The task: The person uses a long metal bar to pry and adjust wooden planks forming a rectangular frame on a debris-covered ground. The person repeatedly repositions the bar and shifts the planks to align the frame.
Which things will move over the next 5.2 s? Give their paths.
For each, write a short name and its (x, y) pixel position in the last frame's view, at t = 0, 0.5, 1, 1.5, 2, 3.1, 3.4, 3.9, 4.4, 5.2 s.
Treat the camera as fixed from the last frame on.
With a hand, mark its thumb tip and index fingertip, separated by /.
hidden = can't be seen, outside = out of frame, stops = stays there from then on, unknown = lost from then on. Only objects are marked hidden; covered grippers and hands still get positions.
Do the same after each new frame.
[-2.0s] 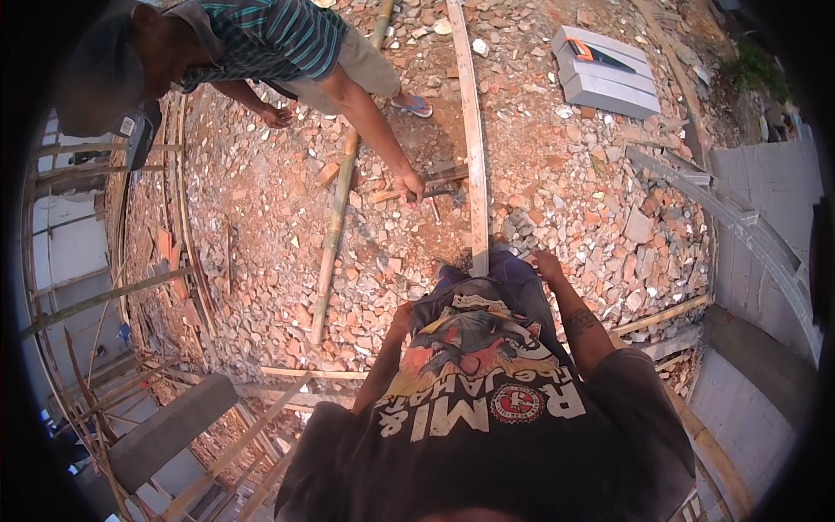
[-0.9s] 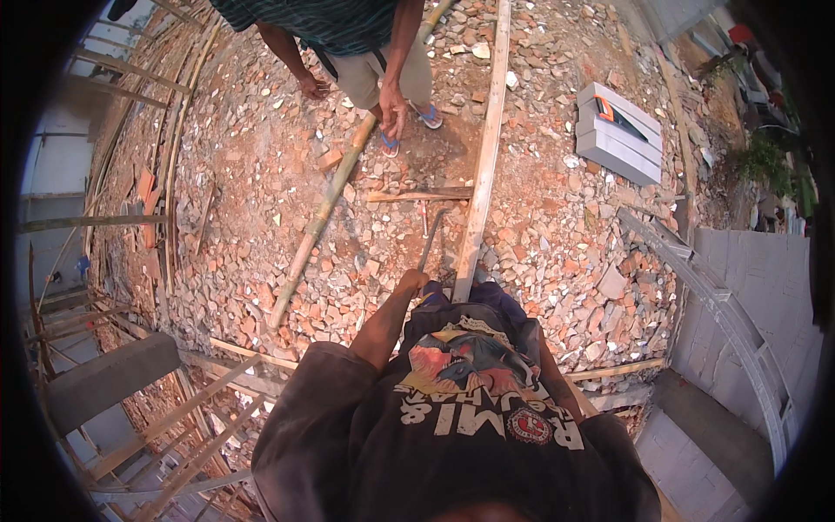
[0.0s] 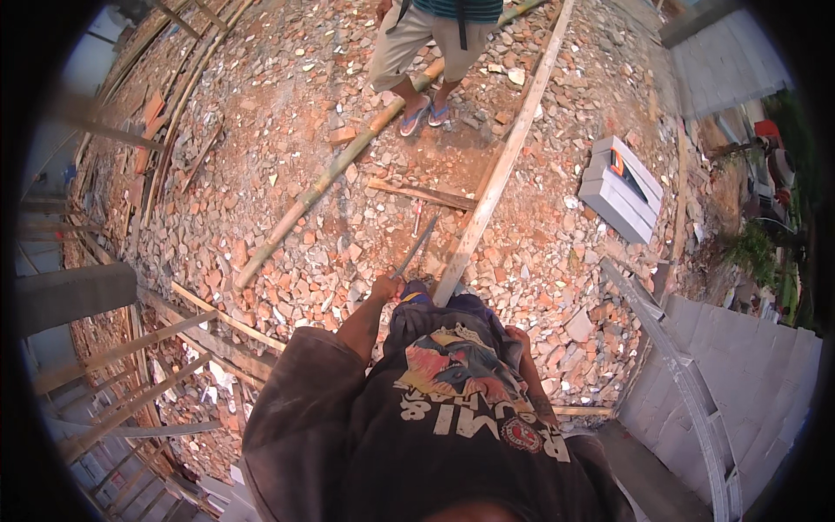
long metal pry bar: (415, 249) (429, 238) (430, 242) (426, 234) (435, 197) (533, 233) (544, 240) (581, 271) (588, 267) (560, 245)
left hand: (399, 278)/(398, 287) (412, 253)/(411, 267) (420, 250)/(418, 265) (411, 240)/(412, 249) (406, 208)/(383, 218) (415, 124)/(421, 132) (402, 190)/(401, 197) (416, 185)/(410, 184) (416, 207)/(413, 205) (366, 199)/(365, 198)
right hand: (506, 327)/(502, 328) (493, 347)/(493, 347) (501, 341)/(496, 340) (514, 326)/(509, 324) (488, 282)/(502, 262) (543, 234)/(547, 241) (548, 253)/(554, 265) (557, 276)/(557, 287) (555, 272)/(555, 281) (536, 255)/(542, 269)

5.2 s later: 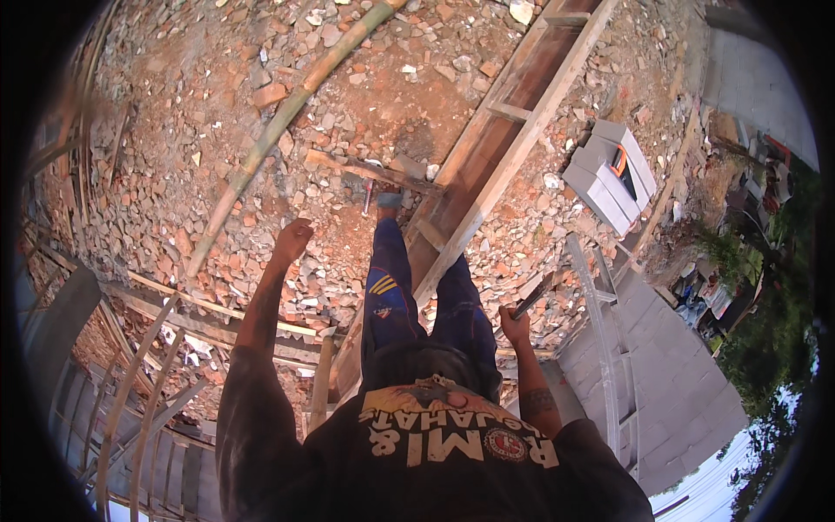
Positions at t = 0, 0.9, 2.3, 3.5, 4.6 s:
long metal pry bar: (528, 300) (567, 318) (546, 391) (533, 267) (557, 161)
short weathered wooden plank: (374, 172) (374, 172) (426, 149) (453, 120) (453, 120)
left hand: (310, 231)/(310, 222) (324, 263)/(319, 254) (436, 154)/(437, 142) (392, 191)/(391, 186) (637, 207)/(610, 198)
right hand: (501, 307)/(503, 322) (544, 328)/(545, 342) (510, 361)/(506, 373) (522, 250)/(519, 252) (539, 164)/(533, 165)

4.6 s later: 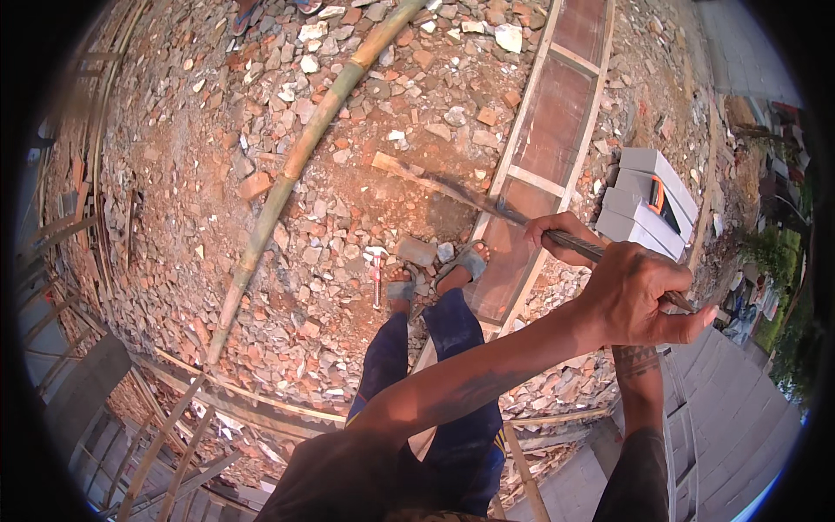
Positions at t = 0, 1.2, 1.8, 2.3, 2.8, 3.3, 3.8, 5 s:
long metal pry bar: (571, 243) (565, 182) (564, 181) (562, 178) (565, 171) (571, 177) (574, 178) (572, 218)
left hand: (698, 319)/(655, 305) (715, 175)/(674, 180) (733, 152)/(677, 157) (735, 166)/(681, 161) (727, 155)/(677, 155) (729, 167)/(684, 160) (729, 173)/(685, 168) (705, 275)/(667, 257)
right hand: (551, 239)/(543, 243) (544, 194)/(545, 197) (548, 195)/(549, 198) (546, 192)/(547, 196) (547, 185)/(547, 189) (549, 191)/(551, 194) (548, 191)/(551, 195) (546, 217)/(544, 222)

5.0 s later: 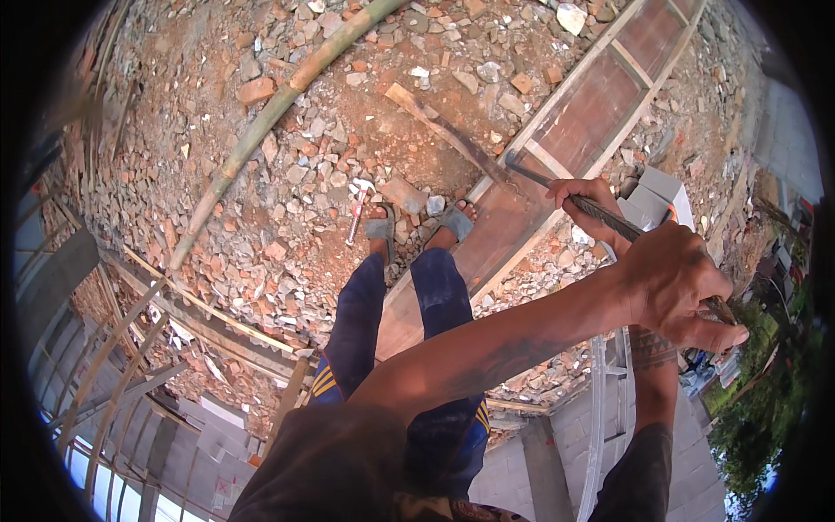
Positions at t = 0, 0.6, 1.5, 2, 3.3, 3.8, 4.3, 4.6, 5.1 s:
long metal pry bar: (600, 214) (624, 138) (602, 182) (598, 190) (608, 154) (600, 153) (552, 204) (569, 200) (528, 265)
left hand: (724, 341)/(689, 301) (779, 171)/(750, 117) (731, 280)/(688, 257) (732, 274)/(677, 264) (767, 177)/(719, 183) (762, 196)/(711, 206) (633, 353)/(588, 321) (695, 330)/(647, 314) (530, 428)/(524, 406)
right hand: (566, 203)/(563, 207) (586, 146)/(585, 144) (567, 183)/(563, 170) (599, 197)/(589, 170) (598, 119)/(584, 156) (621, 124)/(599, 150) (557, 217)/(563, 208) (591, 189)/(577, 197) (493, 290)/(507, 275)

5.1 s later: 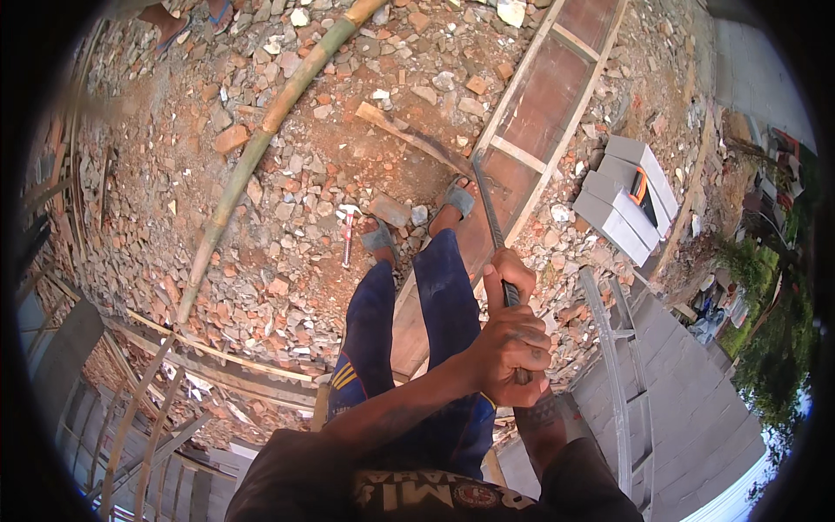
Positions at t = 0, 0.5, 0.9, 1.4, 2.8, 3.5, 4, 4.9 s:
long metal pry bar: (502, 254) (474, 255) (459, 268) (463, 256) (417, 244) (327, 269) (318, 317) (366, 348)
left hand: (535, 388)/(526, 372) (476, 403)/(470, 395) (453, 371)/(455, 359) (450, 339)/(431, 346) (374, 327)/(368, 333) (301, 380)/(288, 373) (243, 419)/(238, 412) (237, 397)/(238, 391)
right hand: (480, 283)/(488, 267) (458, 258)/(451, 287) (436, 262)/(438, 289) (441, 264)/(429, 285) (378, 293)/(375, 302) (296, 301)/(299, 314) (296, 305)/(296, 316) (404, 296)/(394, 307)

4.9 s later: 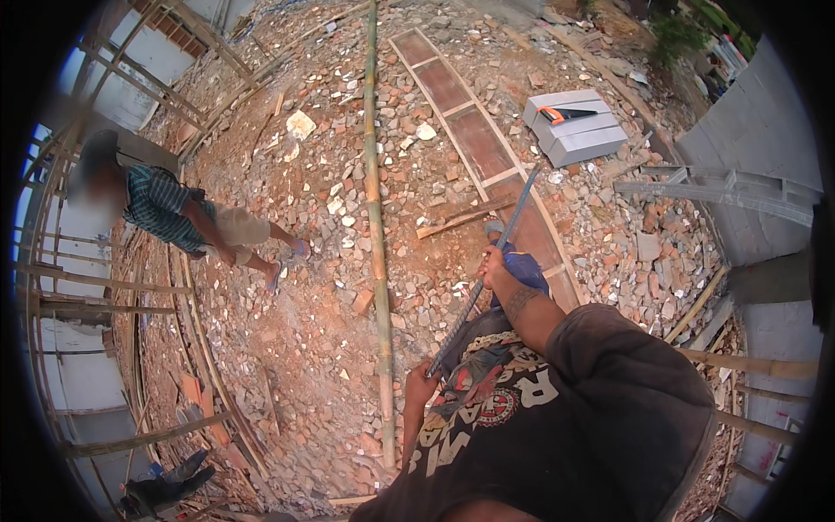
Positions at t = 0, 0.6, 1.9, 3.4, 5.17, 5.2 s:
long metal pry bar: (485, 277) (491, 227) (499, 187) (426, 115) (397, 71) (396, 71)
short weathered wooden plank: (467, 215) (467, 215) (436, 174) (427, 101) stops
left hand: (437, 374)/(436, 369) (427, 297)/(424, 290) (435, 200)/(437, 190) (370, 130)/(381, 126) (365, 30)/(371, 35) (365, 30)/(371, 36)
right hand: (486, 248)/(486, 257) (505, 201)/(506, 208) (506, 183)/(503, 186) (432, 119)/(428, 124) (412, 102)/(410, 104) (411, 101)/(410, 103)

